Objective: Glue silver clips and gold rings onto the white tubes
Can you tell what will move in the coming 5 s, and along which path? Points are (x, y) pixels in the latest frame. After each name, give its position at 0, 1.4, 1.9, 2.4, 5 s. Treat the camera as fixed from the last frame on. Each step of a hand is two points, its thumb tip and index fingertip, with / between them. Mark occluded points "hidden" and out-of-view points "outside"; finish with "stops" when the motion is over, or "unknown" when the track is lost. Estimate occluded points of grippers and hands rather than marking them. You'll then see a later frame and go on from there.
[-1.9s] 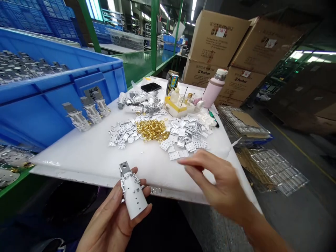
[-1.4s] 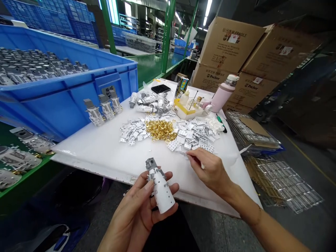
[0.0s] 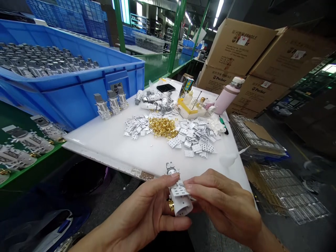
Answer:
white tube with gray tip: (178, 190) hidden hidden hidden (156, 172)
small silver-white clip: hidden hidden hidden (176, 122) (162, 179)
right hand: (197, 196)/(183, 191) (171, 117)/(174, 116) (165, 120)/(165, 116) (170, 117)/(173, 118) (183, 185)/(168, 173)

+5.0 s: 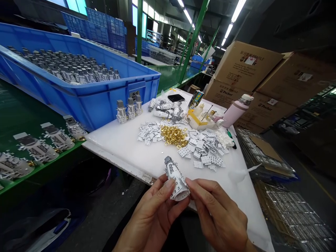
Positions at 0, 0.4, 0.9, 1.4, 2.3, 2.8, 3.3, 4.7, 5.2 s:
white tube with gray tip: (175, 179) (174, 179) (181, 181) (188, 164) (174, 172) (180, 168) (175, 170) stops
white glue bottle: (238, 176) (238, 176) (238, 176) (238, 176) (238, 176) (238, 176) (241, 189) (229, 192) (244, 203)
left hand: (178, 179)/(177, 171) (178, 181)/(176, 171) (179, 185)/(176, 162) (182, 180)/(177, 178) (167, 182)/(164, 184) (173, 176)/(176, 177) (169, 178)/(171, 177) (166, 179)/(169, 176) (167, 179)/(168, 179)
right hand: (199, 195)/(187, 181) (201, 199)/(185, 184) (187, 198)/(180, 189) (184, 185)/(187, 174) (177, 199)/(176, 177) (243, 175)/(254, 174) (246, 182)/(238, 187) (220, 181)/(217, 182) (234, 190)/(228, 188)

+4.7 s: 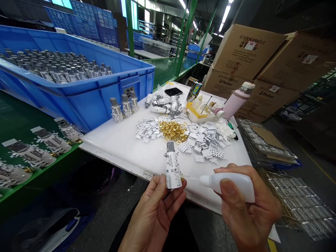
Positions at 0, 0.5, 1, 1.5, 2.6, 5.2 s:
white glue bottle: (231, 186) (248, 197) (237, 193) (251, 186) (243, 179) (243, 179)
right hand: (222, 177)/(219, 178) (237, 186)/(231, 183) (226, 184)/(224, 182) (253, 176)/(239, 175) (202, 246)/(197, 235) (128, 201)/(131, 197)

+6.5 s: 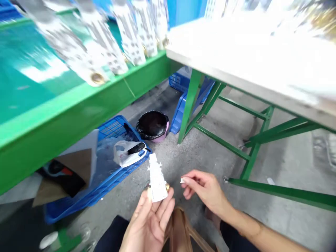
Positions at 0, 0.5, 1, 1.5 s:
white tube with gray tip: (156, 179) outside hidden hidden
left hand: (156, 198)/(154, 187) outside unknown

